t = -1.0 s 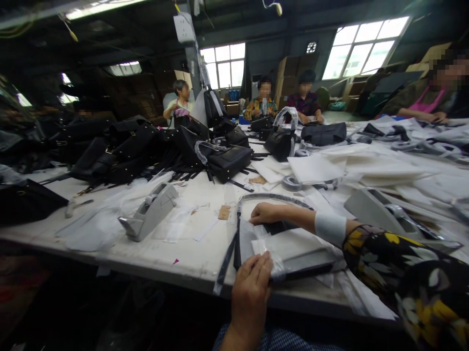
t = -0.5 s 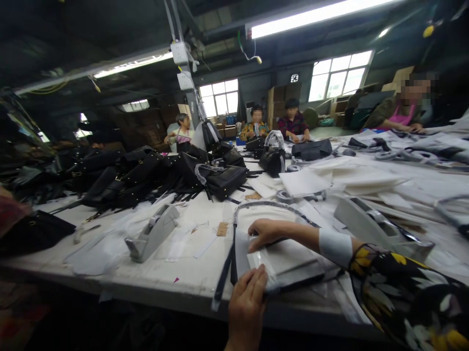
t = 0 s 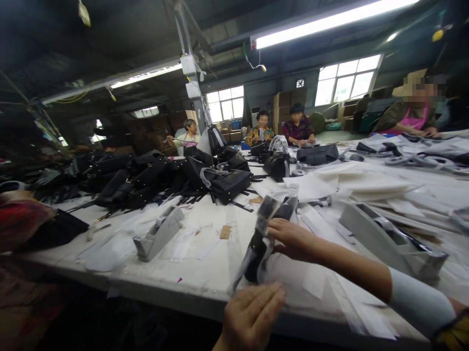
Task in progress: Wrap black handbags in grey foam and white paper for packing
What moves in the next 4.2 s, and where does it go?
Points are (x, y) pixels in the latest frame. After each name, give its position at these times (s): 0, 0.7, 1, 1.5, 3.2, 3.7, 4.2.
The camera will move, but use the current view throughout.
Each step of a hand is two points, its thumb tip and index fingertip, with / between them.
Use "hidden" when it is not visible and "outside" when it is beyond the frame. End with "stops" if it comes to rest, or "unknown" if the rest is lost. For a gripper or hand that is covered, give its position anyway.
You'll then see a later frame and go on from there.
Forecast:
black handbag wrapped in foam and paper: (265, 249) (275, 234) (274, 228) (273, 224) (283, 231) stops
left hand: (267, 301)/(282, 289) (238, 219)/(242, 218) (240, 213)/(242, 215) (237, 214)/(239, 217) (281, 184)/(272, 186) unknown
right hand: (269, 249)/(258, 236) (336, 229)/(325, 224) (320, 203)/(320, 200) (318, 182)/(322, 187) (321, 221)/(315, 221) (328, 227)/(332, 223) (345, 234)/(350, 228)

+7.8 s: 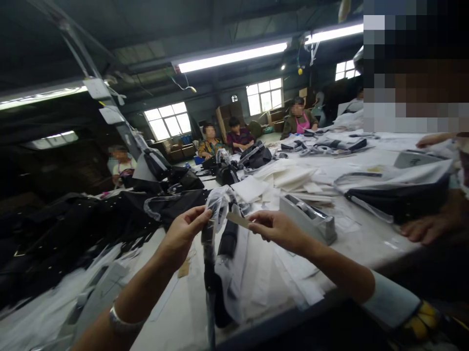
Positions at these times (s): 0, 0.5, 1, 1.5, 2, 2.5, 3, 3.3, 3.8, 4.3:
black handbag wrapped in foam and paper: (226, 263) (226, 260) (226, 245) (226, 253) (212, 260) (195, 274) (196, 278) (195, 279) (189, 278) (203, 268)
brown and white cardboard strip: (240, 221) (227, 215) (229, 216) (199, 201) (190, 199) (190, 217) (190, 221) (184, 221) (183, 226) (190, 226)
left hand: (212, 211)/(215, 208) (214, 212)/(214, 206) (211, 212)/(207, 206) (212, 209)/(186, 193) (206, 212)/(206, 199) (190, 225)/(191, 210) (189, 221)/(194, 216) (186, 221)/(190, 218) (180, 228)/(187, 224) (189, 244)/(190, 222)
right hand: (249, 227)/(247, 226) (214, 216)/(214, 216) (215, 203)/(215, 211) (211, 205)/(212, 214) (211, 210)/(204, 208) (194, 221)/(194, 217) (196, 224)/(196, 225) (194, 225)/(194, 225) (189, 225)/(192, 223) (191, 225)/(192, 220)

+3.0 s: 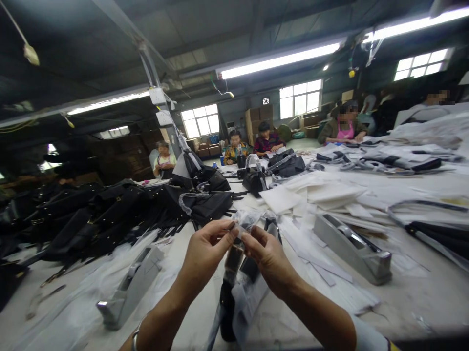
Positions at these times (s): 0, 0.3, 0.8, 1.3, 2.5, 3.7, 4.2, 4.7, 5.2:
black handbag wrapped in foam and paper: (243, 288) (242, 288) (238, 286) (250, 281) (257, 266) (251, 268) (246, 271) (240, 281) (245, 279)
brown and white cardboard strip: (236, 230) (231, 229) (231, 234) (237, 235) (237, 240) (238, 237) (242, 235) (242, 236) (247, 241)
left hand: (238, 231)/(239, 226) (234, 230)/(235, 226) (228, 236)/(235, 233) (235, 252)/(237, 231) (243, 237)/(235, 234) (243, 237)/(237, 230) (245, 236)/(242, 232) (246, 243)/(243, 236) (249, 242)/(249, 240)
right hand: (242, 234)/(239, 233) (242, 236)/(238, 234) (237, 235)/(236, 231) (239, 235)/(237, 229) (345, 217)/(347, 220) (391, 262)/(398, 273) (296, 245)/(293, 250) (250, 240)/(256, 253) (253, 243)/(258, 255)

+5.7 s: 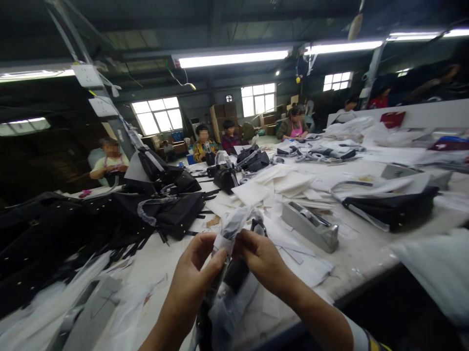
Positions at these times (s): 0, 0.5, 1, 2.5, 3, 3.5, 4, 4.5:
black handbag wrapped in foam and paper: (231, 288) (243, 282) (236, 286) (244, 280) (237, 271) (240, 285) stops
brown and white cardboard strip: (224, 245) (231, 246) (227, 246) (232, 242) (235, 228) (235, 231) (235, 231) hidden
brown hang tag with string: hidden hidden hidden hidden (180, 277) (188, 274) (184, 259) (211, 245)
left hand: (229, 248)/(224, 241) (233, 249)/(222, 238) (230, 245)/(218, 232) (229, 258)/(216, 228) (215, 293)/(224, 278) (198, 255)/(194, 257) (190, 244)/(189, 246) (200, 215)/(197, 216)
right hand: (234, 246)/(225, 244) (228, 244)/(223, 233) (237, 236)/(224, 235) (267, 249)/(268, 253) (247, 256)/(246, 240) unknown

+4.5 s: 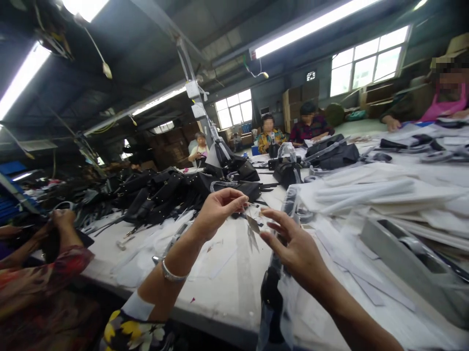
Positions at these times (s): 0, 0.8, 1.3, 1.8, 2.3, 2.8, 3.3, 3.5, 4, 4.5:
brown hang tag with string: (253, 226) (282, 241) (277, 258) (309, 293) (328, 319) (316, 311) (313, 309) (323, 323) (315, 290) (276, 273)
left hand: (248, 200)/(247, 200) (261, 212)/(264, 222) (245, 196)/(249, 205) (270, 203)/(280, 215) (272, 254)/(274, 254) (276, 261)/(274, 270) (280, 264)/(280, 271) (260, 257)/(262, 261) (257, 269)/(262, 265) (274, 281)/(276, 265)
right hand: (264, 230)/(263, 214) (271, 209)/(265, 202) (268, 224)/(260, 216) (290, 249)/(281, 233) (298, 269)/(297, 278) (287, 268)/(284, 274) (284, 264)/(277, 258) (291, 291)/(283, 265) (309, 295)/(311, 298) (279, 284)/(272, 244)

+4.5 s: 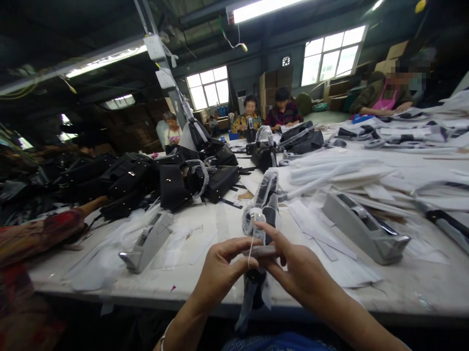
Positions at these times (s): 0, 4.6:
black handbag with gold clasp: (264, 156) (262, 250)
left hand: (259, 259)/(259, 243) (219, 271)/(215, 260)
right hand: (262, 260)/(255, 224) (232, 200)/(234, 202)

